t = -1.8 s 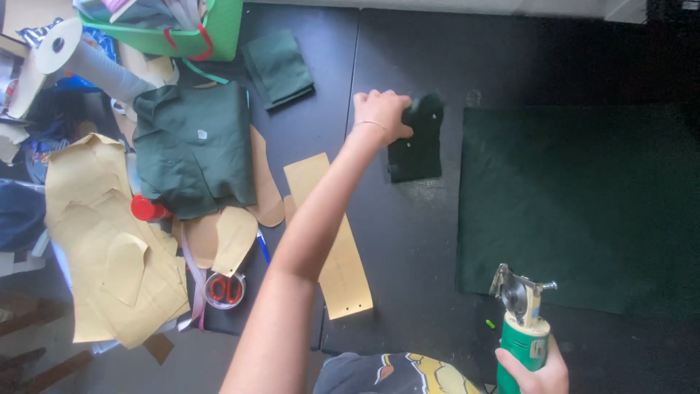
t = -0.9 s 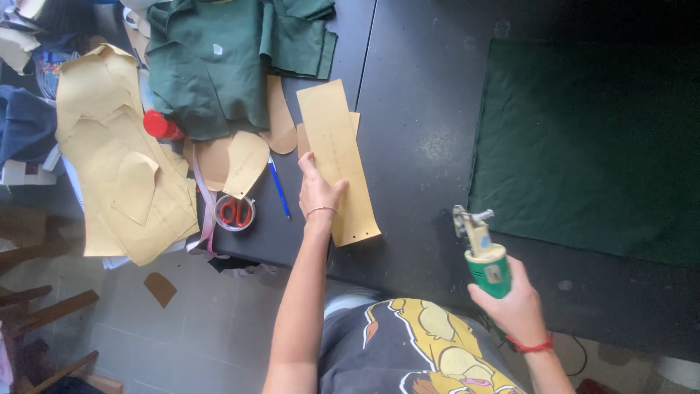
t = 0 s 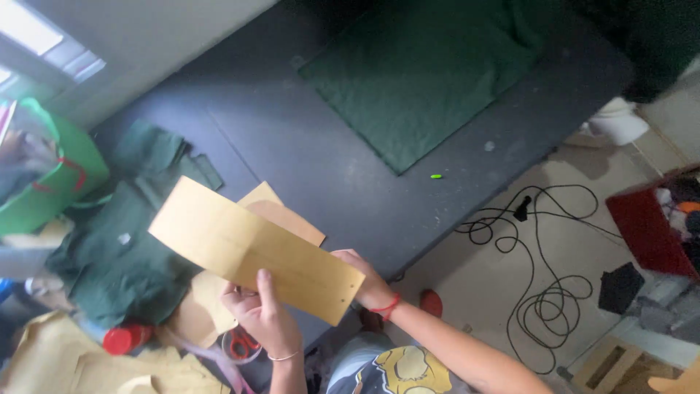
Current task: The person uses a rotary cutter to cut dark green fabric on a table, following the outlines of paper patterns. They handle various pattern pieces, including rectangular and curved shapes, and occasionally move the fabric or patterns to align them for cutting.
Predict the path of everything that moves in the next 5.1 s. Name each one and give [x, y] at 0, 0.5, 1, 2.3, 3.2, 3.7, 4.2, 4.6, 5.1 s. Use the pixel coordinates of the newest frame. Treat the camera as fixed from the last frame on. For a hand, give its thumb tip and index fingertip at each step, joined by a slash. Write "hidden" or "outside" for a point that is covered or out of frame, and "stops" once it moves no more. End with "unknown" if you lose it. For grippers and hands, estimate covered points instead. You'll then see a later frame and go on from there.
green electric rotary cutter: [310, 271] [305, 276] [300, 281] stops
long rectangular paper pattern: [255, 250] [619, 269] outside hidden hidden hidden hidden hidden hidden
large dark green fabric sheet: [432, 71] [432, 71] [432, 71] [432, 71] [461, 90] outside [427, 51] [436, 117] [437, 131]
left hand: [263, 273]/[243, 270] [629, 312]/[609, 295] [626, 263]/[612, 231] [390, 146]/[364, 142] [360, 199]/[353, 193] outside [302, 145]/[298, 141] [351, 225]/[349, 238] [366, 236]/[350, 253]
right hand: [340, 270]/[327, 260] [622, 371]/[620, 368] outside [431, 117]/[424, 113] outside unknown

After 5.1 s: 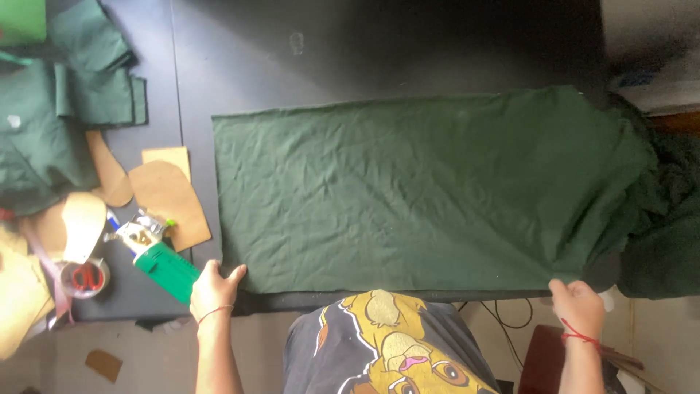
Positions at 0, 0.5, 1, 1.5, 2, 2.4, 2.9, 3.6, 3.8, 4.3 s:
large dark green fabric sheet: [410, 195] [408, 201] [410, 194] [416, 149] stops
left hand: [242, 268]/[222, 270] [232, 123]/[227, 111] [215, 98]/[214, 89] [343, 173]/[326, 146] [252, 274]/[249, 269] [94, 296]/[91, 299] [64, 309]/[60, 309] [19, 333]/outside outside outside
right hand: [555, 289]/[556, 305] [560, 99]/[552, 86] [568, 63]/[566, 59] [386, 157]/[391, 133] [305, 259]/[297, 251] [137, 288]/[130, 291] [181, 215]/[184, 215] [162, 228]/[167, 225] [150, 234]/[150, 230] [120, 267]/[100, 259]

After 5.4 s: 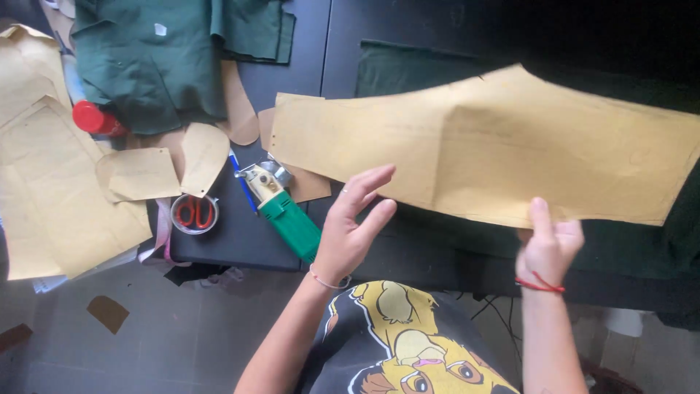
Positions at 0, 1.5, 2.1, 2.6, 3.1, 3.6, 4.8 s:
long trouser-leg paper pattern: [481, 148] [497, 207] [493, 205] [505, 202] [504, 192] stops
wide trouser-leg paper pattern: [60, 192] [60, 192] [60, 192] [60, 192] [60, 192] outside [376, 161]
left hand: [387, 203]/[387, 169] [355, 208]/[348, 216] [354, 207]/[343, 214] [318, 199]/[303, 207] [128, 254]/[110, 236] outside [303, 194]/[293, 191]
right hand: [534, 208]/[546, 214] [580, 249]/[584, 260] [581, 247]/[585, 257] [570, 231]/[585, 241] [312, 214]/[313, 212] [273, 225]/[271, 222] [432, 219]/[433, 184]

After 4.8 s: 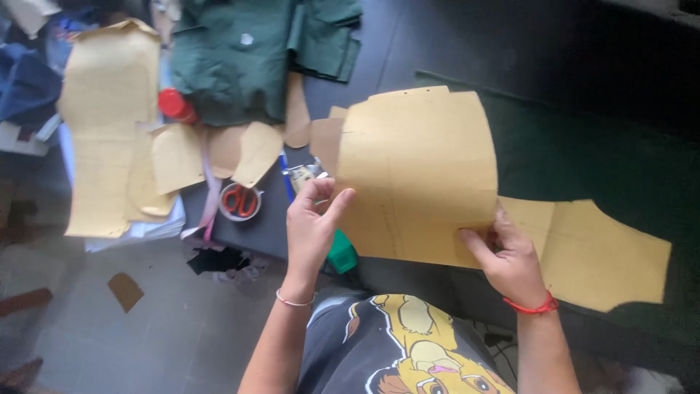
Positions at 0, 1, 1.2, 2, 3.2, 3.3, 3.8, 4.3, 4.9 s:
long trouser-leg paper pattern: [563, 252] [563, 252] [563, 252] [563, 252] [513, 244] [513, 246] [556, 255] [328, 262] [236, 166]
wide trouser-leg paper pattern: [418, 177] [534, 166] [535, 165] [535, 155] [585, 143] [690, 154] [601, 209] [326, 198] [292, 131]
small rounded pocket paper pattern: [177, 158] [177, 158] [177, 158] [177, 158] [177, 158] [177, 158] [177, 158] [177, 158] [143, 143]
left hand: [351, 193]/[342, 190] [465, 176]/[457, 178] [433, 154]/[419, 151] [415, 133]/[412, 134] [504, 220]/[514, 198] [508, 224]/[520, 193] [567, 245]/[560, 249] [176, 247]/[168, 242] [165, 111]/[136, 91]
right hand: [464, 237]/[469, 205] [608, 134]/[619, 137] [583, 128]/[592, 133] [664, 152]/[686, 133] [681, 177]/[691, 177] outside [605, 279]/[620, 277] [334, 262]/[337, 277] [253, 110]/[249, 100]

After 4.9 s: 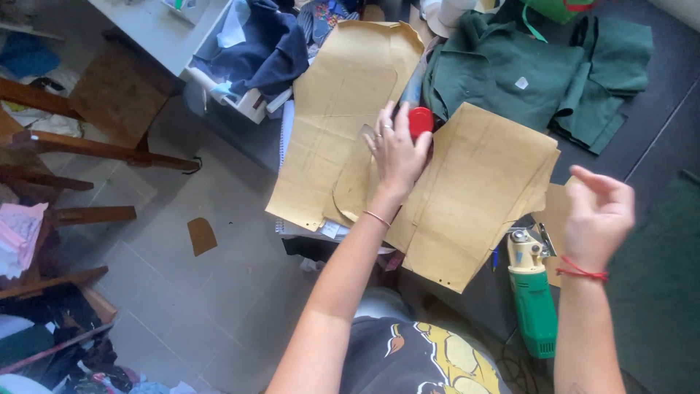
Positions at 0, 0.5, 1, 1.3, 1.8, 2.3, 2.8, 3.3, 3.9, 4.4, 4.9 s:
trouser-leg paper pattern with curled end: [339, 120] [339, 120] [381, 74] [683, 156] outside outside outside [694, 360] [695, 355] outside outside
small rounded pocket paper pattern: [377, 153] [395, 180] stops
left hand: [430, 137]/[409, 108] [424, 115]/[393, 107] [470, 53]/[457, 18] outside outside [649, 337]/[668, 336] [613, 316]/[612, 298] [611, 301]/[603, 289] [609, 298]/[614, 292] [605, 297]/[610, 295] [602, 295]/[602, 291]
right hand: [578, 186]/[589, 179] [491, 196]/[491, 182] [534, 232]/[530, 224] outside/[689, 292] outside outside outside outside outside outside outside

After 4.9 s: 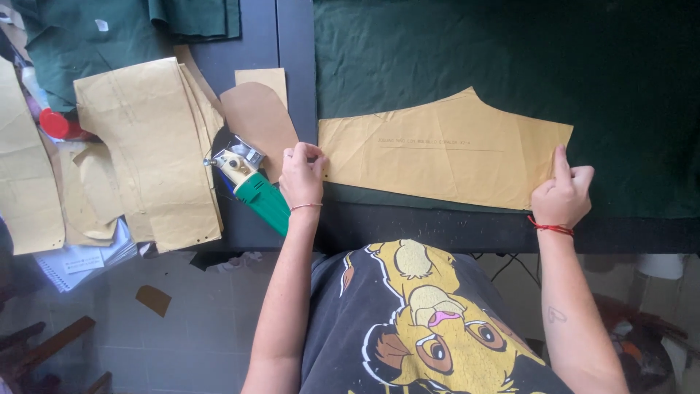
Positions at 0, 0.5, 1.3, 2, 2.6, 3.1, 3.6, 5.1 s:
short trouser-leg paper pattern: [24, 164] [24, 164] [24, 164] [24, 164] [24, 164] [24, 164] [24, 164] [462, 27]
left hand: [322, 159]/[316, 156] [323, 161]/[311, 155] [322, 161]/[314, 158] [322, 161]/[314, 161] [320, 162]/[316, 161] [267, 155]/[263, 153] [91, 180]/[69, 171] [295, 70]/[333, 48]
right hand: [562, 178]/[560, 148] [563, 182]/[558, 151] [551, 194]/[554, 181] [553, 197]/[555, 179] [551, 196]/[555, 177] [549, 171]/[542, 162] [359, 182]/[351, 168] [552, 79]/[571, 79]

